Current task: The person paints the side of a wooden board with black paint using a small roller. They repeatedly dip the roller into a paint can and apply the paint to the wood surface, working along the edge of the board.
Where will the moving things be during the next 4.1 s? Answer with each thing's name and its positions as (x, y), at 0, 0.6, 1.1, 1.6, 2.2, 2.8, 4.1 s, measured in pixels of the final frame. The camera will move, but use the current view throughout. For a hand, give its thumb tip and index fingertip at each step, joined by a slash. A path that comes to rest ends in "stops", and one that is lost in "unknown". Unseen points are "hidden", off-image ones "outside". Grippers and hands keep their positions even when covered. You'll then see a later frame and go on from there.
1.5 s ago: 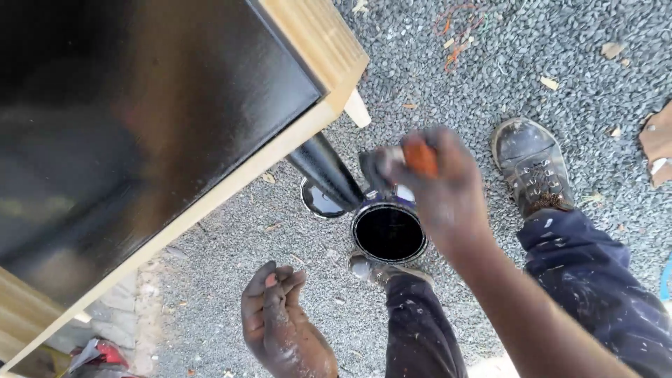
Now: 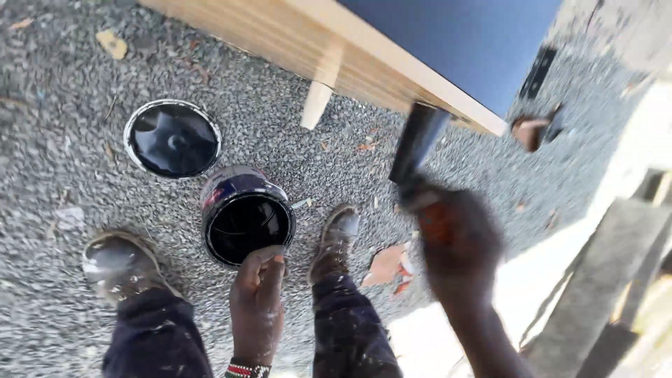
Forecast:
orange sponge paint applicator with black tip: (422, 202) (424, 127) (427, 90) (427, 111) (427, 139) (387, 196) hidden
left hand: (274, 262)/(280, 254) (267, 267)/(281, 260) (251, 271)/(272, 257) (242, 267)/(263, 248) (253, 260)/(272, 243) (266, 255)/(283, 246) (241, 263)/(259, 251)
right hand: (411, 205)/(411, 197) (425, 164)/(416, 141) (411, 129)/(420, 109) (376, 175)/(374, 162) (439, 168)/(419, 141) (415, 212)/(383, 192) (384, 187)/(394, 177)

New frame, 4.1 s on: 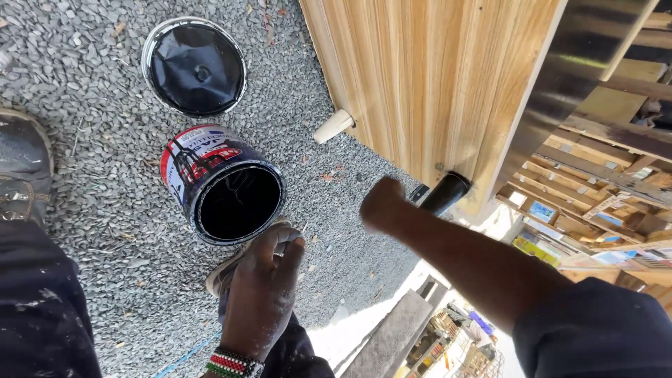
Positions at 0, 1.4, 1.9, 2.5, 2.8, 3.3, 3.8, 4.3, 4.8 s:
orange sponge paint applicator with black tip: hidden (313, 233) (233, 179) (230, 207) (217, 203) (211, 206) (208, 214) (310, 312) (390, 304)
left hand: (297, 244)/(300, 239) (256, 226)/(258, 229) (211, 217)/(213, 213) (200, 220)/(199, 213) (194, 218)/(192, 209) (191, 217)/(191, 207) (192, 209)/(193, 201) (276, 250)/(278, 248) (399, 280)/(382, 274)
right hand: (375, 225)/(392, 220) (317, 237)/(319, 227) (227, 191)/(228, 196) (242, 208)/(253, 205) (229, 202)/(237, 202) (219, 209)/(213, 211) (218, 208)/(218, 214) (327, 308)/(307, 291) (398, 304)/(395, 293)

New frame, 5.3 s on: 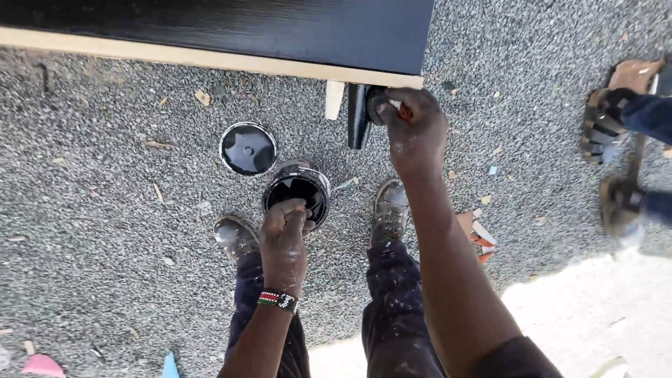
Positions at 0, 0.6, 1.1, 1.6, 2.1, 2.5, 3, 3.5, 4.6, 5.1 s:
orange sponge paint applicator with black tip: (384, 107) (392, 107) (380, 113) (352, 147) (352, 114) (334, 99) (361, 80) hidden (380, 165) (378, 154)
left hand: (299, 206)/(303, 200) (309, 175)/(312, 167) (300, 177)/(303, 169) (278, 200)/(283, 194) (244, 221)/(254, 213) (245, 232)/(257, 224) (254, 235)/(267, 227) (267, 234)/(277, 227) (329, 203)/(336, 200) (329, 184)/(333, 181)
right hand: (382, 107)/(384, 96) (394, 110)/(391, 100) (373, 112)/(374, 105) (347, 140)/(352, 137) (347, 131)/(352, 127) (333, 117)/(336, 114) (352, 120)/(355, 109) (339, 164)/(345, 161) (380, 160)/(375, 153) (381, 148)/(375, 134)

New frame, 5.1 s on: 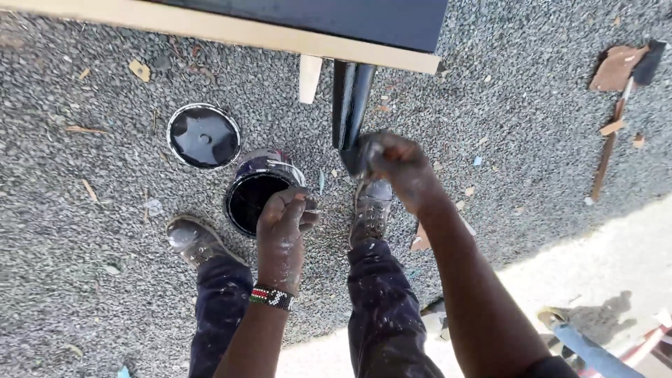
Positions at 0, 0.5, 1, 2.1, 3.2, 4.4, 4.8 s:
orange sponge paint applicator with black tip: (363, 156) (343, 160) (336, 155) (290, 177) (254, 216) (267, 200) (214, 225)
open can of black paint: (262, 191) (262, 191) (262, 191) (262, 191) (262, 191) (263, 194) (239, 206)
left hand: (302, 197)/(307, 191) (292, 198)/(297, 190) (264, 205)/(273, 197) (231, 246)/(239, 240) (206, 239)/(205, 233) (209, 227)/(220, 214) (173, 231)/(180, 227)
right hand: (367, 149)/(360, 131) (350, 148)/(334, 137) (331, 157)/(336, 167) (291, 185)/(294, 182) (257, 205)/(264, 208) (273, 198)/(265, 200) (218, 220)/(214, 225)

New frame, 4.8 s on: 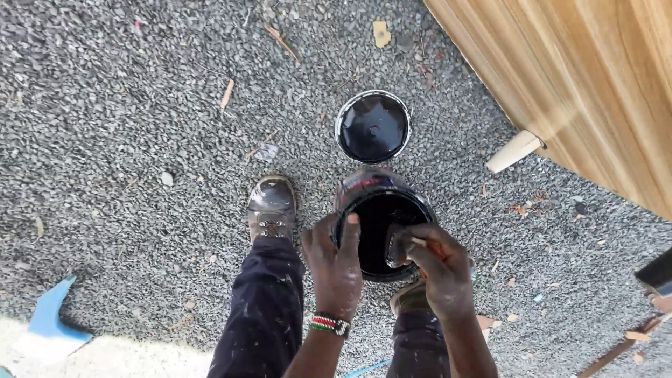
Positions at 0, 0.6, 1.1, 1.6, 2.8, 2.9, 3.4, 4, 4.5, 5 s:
orange sponge paint applicator with black tip: (401, 247) (350, 144) (528, 179) (527, 153) (511, 152) (493, 165) (502, 172) hidden hidden hidden
open can of black paint: (382, 224) (299, 122) (291, 113) stops
left hand: (355, 224)/(341, 215) (262, 103)/(258, 104) (471, 171)/(476, 165) (511, 164)/(508, 165) (484, 151)/(490, 145) (481, 148)/(487, 143) (475, 128)/(474, 128) (501, 112)/(494, 107) (493, 108)/(484, 103) (524, 106)/(522, 110)
right hand: (412, 245)/(401, 247) (355, 143)/(353, 135) (522, 183)/(524, 179) (525, 159)/(519, 154) (517, 154)/(518, 145) (505, 160)/(501, 152) (510, 166)/(508, 163) (516, 154)/(516, 143) (499, 153)/(506, 149) (519, 137)/(520, 134)

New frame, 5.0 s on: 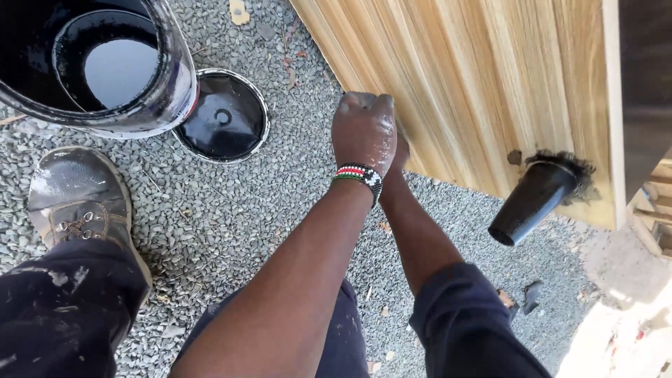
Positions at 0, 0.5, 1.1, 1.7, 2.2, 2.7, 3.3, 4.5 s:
orange sponge paint applicator with black tip: hidden hidden (369, 191) (335, 183) (392, 169) (395, 176) (388, 148) (392, 182)
left hand: (382, 100)/(380, 109) (356, 104)/(349, 101) (350, 106)/(348, 111) (366, 121)/(362, 124) (382, 119)/(373, 124) (382, 123)/(372, 127) (403, 132)/(393, 133) (391, 137)/(380, 136)
right hand: (380, 156)/(380, 155) (369, 148)/(372, 148) (361, 191)/(361, 191) (340, 182)/(338, 185) (387, 172)/(387, 161) (397, 182)/(398, 173) (374, 154)/(375, 158) (393, 186)/(390, 180)

